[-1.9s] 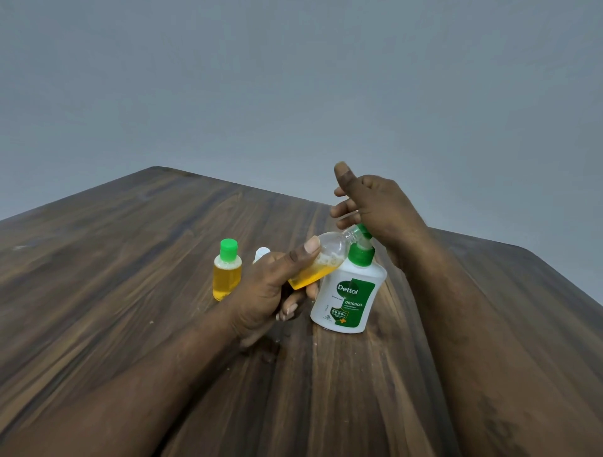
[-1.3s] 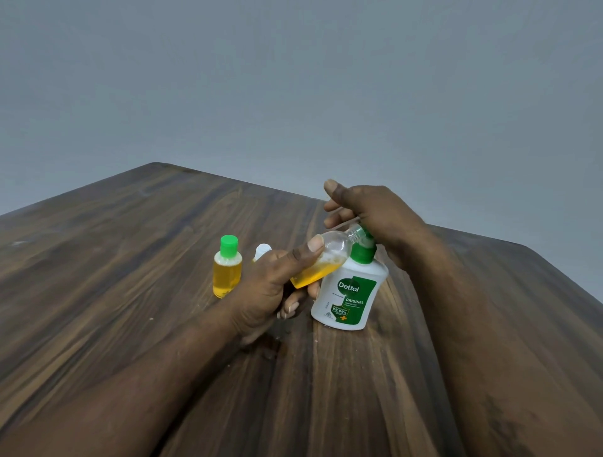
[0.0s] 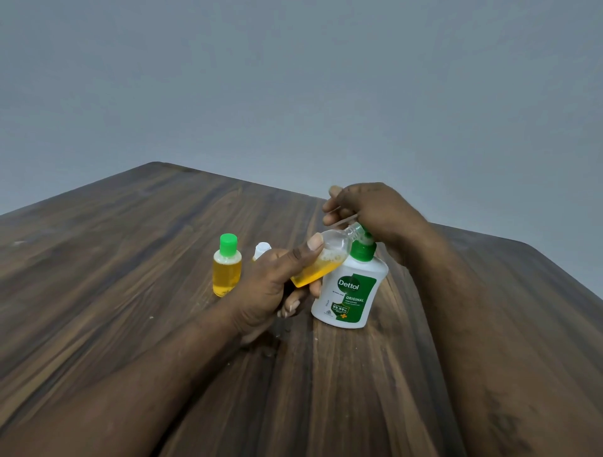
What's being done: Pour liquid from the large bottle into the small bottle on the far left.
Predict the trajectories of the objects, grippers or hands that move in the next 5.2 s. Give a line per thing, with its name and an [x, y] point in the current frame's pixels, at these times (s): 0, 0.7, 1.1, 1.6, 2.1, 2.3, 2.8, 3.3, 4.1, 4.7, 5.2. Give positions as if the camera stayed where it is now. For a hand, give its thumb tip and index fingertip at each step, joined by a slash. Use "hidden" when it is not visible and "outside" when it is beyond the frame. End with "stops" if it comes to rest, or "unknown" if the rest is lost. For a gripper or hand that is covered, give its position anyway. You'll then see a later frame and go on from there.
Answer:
left hand: [319, 242]/[315, 295] [308, 251]/[311, 276] [316, 251]/[311, 278] [319, 238]/[320, 295] [319, 241]/[318, 298] [320, 242]/[321, 299] [319, 242]/[320, 300] [321, 241]/[322, 297] stops
right hand: [335, 196]/[328, 214] [345, 160]/[338, 191] [329, 207]/[326, 226] [342, 159]/[337, 190] [334, 200]/[325, 220] [340, 166]/[333, 199] [329, 208]/[326, 225] [350, 158]/[341, 193] [348, 158]/[337, 196] [333, 193]/[324, 222] [337, 194]/[327, 217]

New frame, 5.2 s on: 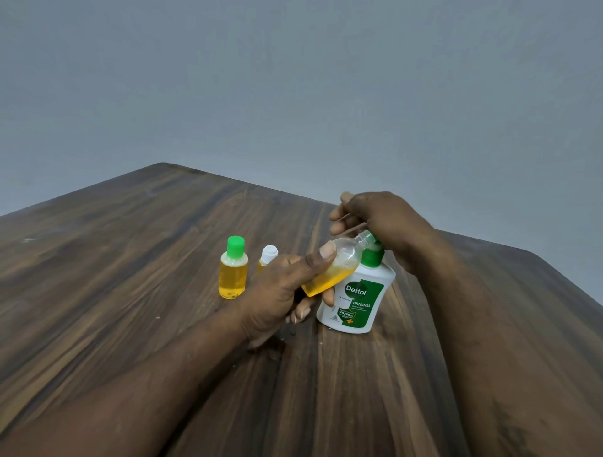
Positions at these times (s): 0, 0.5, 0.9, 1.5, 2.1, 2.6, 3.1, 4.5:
right hand: [345, 199]/[334, 222] [350, 179]/[340, 209] [344, 200]/[333, 226] [364, 160]/[346, 199] [342, 206]/[333, 228] [352, 177]/[342, 212] [345, 198]/[336, 222] [333, 202]/[336, 221]

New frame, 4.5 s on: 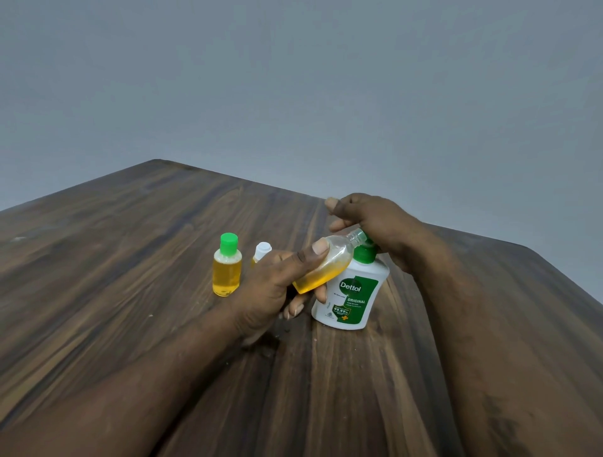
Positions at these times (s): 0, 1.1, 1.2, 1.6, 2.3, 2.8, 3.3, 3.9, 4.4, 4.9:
right hand: [326, 198]/[330, 218] [328, 197]/[323, 222] [330, 188]/[324, 216] [345, 172]/[334, 200] [344, 163]/[339, 193] [327, 215]/[324, 228] [333, 183]/[331, 203] [330, 185]/[327, 209] [335, 219]/[326, 228] [340, 166]/[336, 202]

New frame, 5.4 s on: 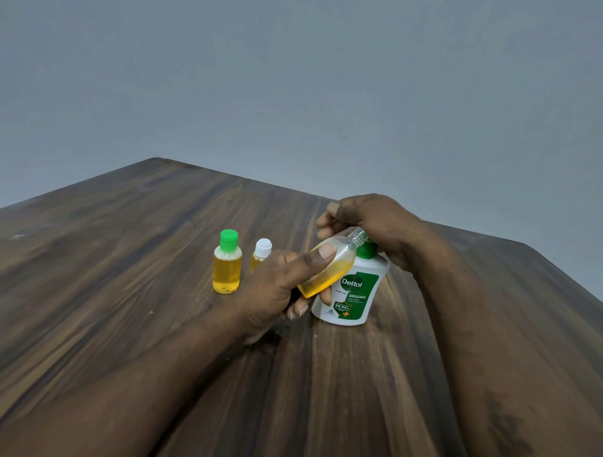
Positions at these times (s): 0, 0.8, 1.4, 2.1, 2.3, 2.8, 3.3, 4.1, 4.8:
right hand: [329, 207]/[322, 230] [340, 221]/[325, 226] [347, 181]/[335, 201] [352, 157]/[339, 190] [342, 188]/[333, 204] [338, 188]/[329, 209] [336, 203]/[327, 222] [332, 203]/[326, 218] [343, 160]/[336, 188]

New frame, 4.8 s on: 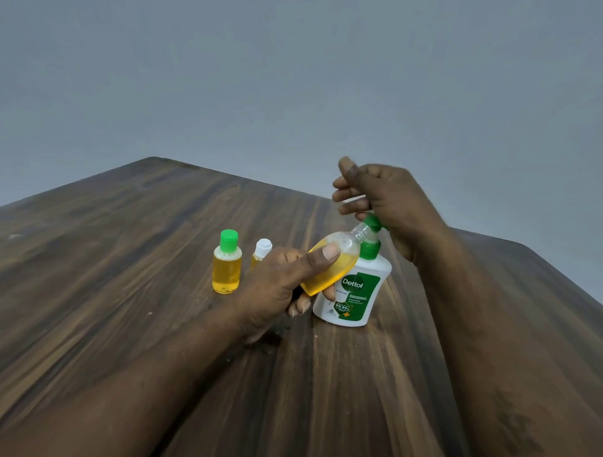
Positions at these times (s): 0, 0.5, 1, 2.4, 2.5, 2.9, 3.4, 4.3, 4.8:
right hand: [344, 160]/[337, 189] [328, 204]/[322, 224] [343, 183]/[330, 207] [345, 162]/[330, 210] [368, 143]/[339, 197] [335, 179]/[326, 227] [347, 159]/[333, 206] [336, 171]/[332, 203] [326, 208]/[322, 230]

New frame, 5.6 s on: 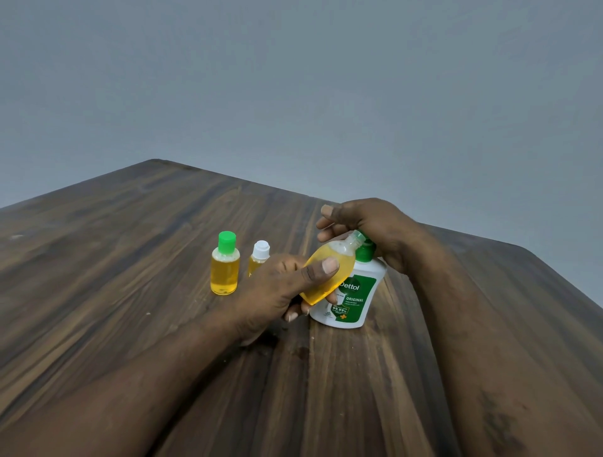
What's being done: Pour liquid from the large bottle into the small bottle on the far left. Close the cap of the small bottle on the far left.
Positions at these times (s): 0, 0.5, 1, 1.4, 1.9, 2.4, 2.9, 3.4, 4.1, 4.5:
small clear uncapped bottle: [330, 269] [333, 271] [332, 278] [334, 279] [333, 278] [328, 275] [315, 278] [318, 293] [314, 283] [312, 290]
white Dettol pump bottle: [350, 288] [352, 288] [353, 289] [353, 289] [353, 290] [355, 289] [355, 289] [362, 290] [386, 296] [378, 290]
left hand: [333, 255]/[335, 299] [337, 266]/[344, 297] [343, 277]/[344, 296] [342, 279]/[352, 291] [343, 276]/[349, 290] [340, 283]/[346, 284] [330, 286]/[320, 285] [333, 303]/[321, 294] [328, 290]/[309, 287] [323, 297]/[311, 276]
right hand: [322, 209]/[321, 229] [324, 196]/[325, 218] [321, 206]/[322, 224] [320, 203]/[323, 221] [319, 216]/[321, 230] [347, 161]/[341, 202] [371, 243]/[361, 249] [344, 297]/[360, 267] [395, 256]/[424, 249] [369, 273]/[386, 254]

